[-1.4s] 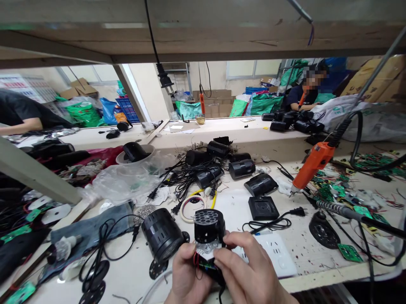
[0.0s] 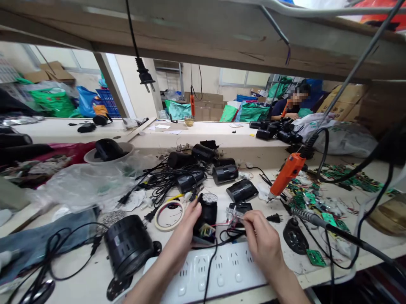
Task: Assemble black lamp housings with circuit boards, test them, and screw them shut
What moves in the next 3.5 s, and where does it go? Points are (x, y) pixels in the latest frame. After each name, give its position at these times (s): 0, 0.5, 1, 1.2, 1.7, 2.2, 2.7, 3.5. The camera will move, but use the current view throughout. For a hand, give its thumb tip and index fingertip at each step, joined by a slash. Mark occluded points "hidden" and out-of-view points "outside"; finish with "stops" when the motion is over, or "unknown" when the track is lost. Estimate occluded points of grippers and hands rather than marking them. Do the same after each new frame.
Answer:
black lamp housing half with lens: (206, 219) (205, 209) (203, 206) stops
white LED module with motor: (235, 219) (255, 203) (252, 205) (250, 205) stops
black perforated pattern disc: (237, 212) (250, 203) (248, 205) (247, 207) (247, 211) stops
orange electric screwdriver: (287, 173) (287, 173) (290, 166) (295, 170) (290, 171) (282, 172) (272, 169) (272, 169)
small driver circuit board with power cord: (207, 231) (225, 236) stops
left hand: (201, 202)/(200, 199) (204, 199)/(198, 192) (253, 216)/(248, 196) (252, 218)/(249, 204) (249, 220)/(246, 208) (249, 221)/(244, 207) (250, 222)/(245, 209) (252, 221)/(249, 206)
right hand: (248, 221)/(241, 225) (268, 215)/(257, 214) (269, 170)/(279, 166) (291, 172)/(277, 169) (325, 178)/(267, 164) (311, 174)/(265, 169) (294, 167)/(258, 169) (297, 167)/(261, 166)

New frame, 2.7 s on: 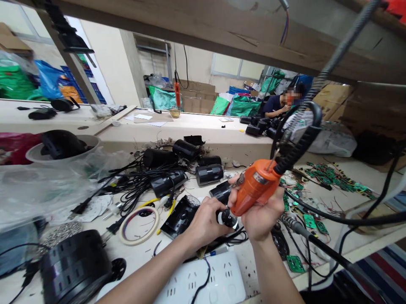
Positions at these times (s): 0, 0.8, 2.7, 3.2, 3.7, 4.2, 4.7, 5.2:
white LED module with motor: (226, 221) (227, 222) (232, 217) (230, 218) (230, 213) (231, 208) (228, 217) (225, 222)
orange electric screwdriver: (256, 187) (256, 186) (301, 210) (293, 189) (289, 186) (286, 189) (267, 201) (276, 199)
right hand: (283, 184)/(240, 181) (287, 185)/(244, 177) (336, 218)/(289, 195) (315, 192)/(275, 181) (311, 192)/(276, 182) (305, 194)/(264, 183) (283, 204)/(248, 195) (296, 204)/(256, 192)

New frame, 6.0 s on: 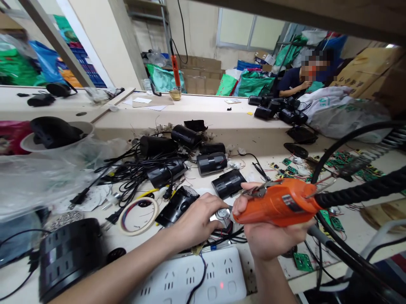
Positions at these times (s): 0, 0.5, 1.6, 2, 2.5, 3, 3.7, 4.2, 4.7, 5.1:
white LED module with motor: (222, 217) (222, 214) (216, 214) (215, 214) (215, 214) (215, 215) (218, 215) stops
orange electric screwdriver: (278, 203) (259, 192) (247, 194) (243, 193) (226, 183) (219, 178) (242, 179) (259, 187) (249, 186) (242, 182)
left hand: (220, 224)/(229, 214) (222, 220)/(227, 213) (222, 217)/(219, 198) stops
right hand: (311, 208)/(250, 188) (293, 195)/(238, 190) (285, 203)/(228, 183) (273, 198)/(222, 182) (251, 181)/(207, 189) (246, 170)/(197, 180) (283, 173)/(218, 179) (305, 186)/(231, 181) (285, 181)/(226, 184) (270, 179)/(223, 178)

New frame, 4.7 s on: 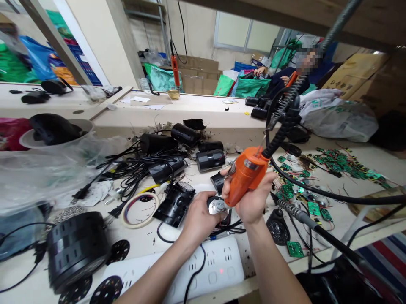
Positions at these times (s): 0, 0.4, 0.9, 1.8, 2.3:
orange electric screwdriver: (246, 176) (239, 173) (239, 173) (285, 193) (279, 199)
left hand: (220, 214)/(217, 195) (220, 214)/(216, 195) (222, 213)/(216, 195) (212, 204)/(212, 193) (221, 202)/(219, 199)
right hand: (276, 170)/(226, 175) (264, 169)/(222, 170) (267, 166)/(222, 173) (334, 199)/(254, 183) (327, 208)/(248, 185)

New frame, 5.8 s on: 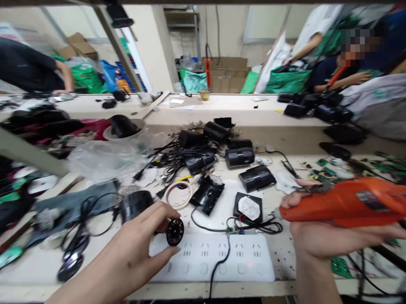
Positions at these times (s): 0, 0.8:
black perforated pattern disc: (174, 231) (236, 189)
orange electric screwdriver: (346, 204) (322, 180)
left hand: (173, 244)/(178, 223) (237, 190)/(237, 187)
right hand: outside/(322, 185) (373, 199)/(299, 169)

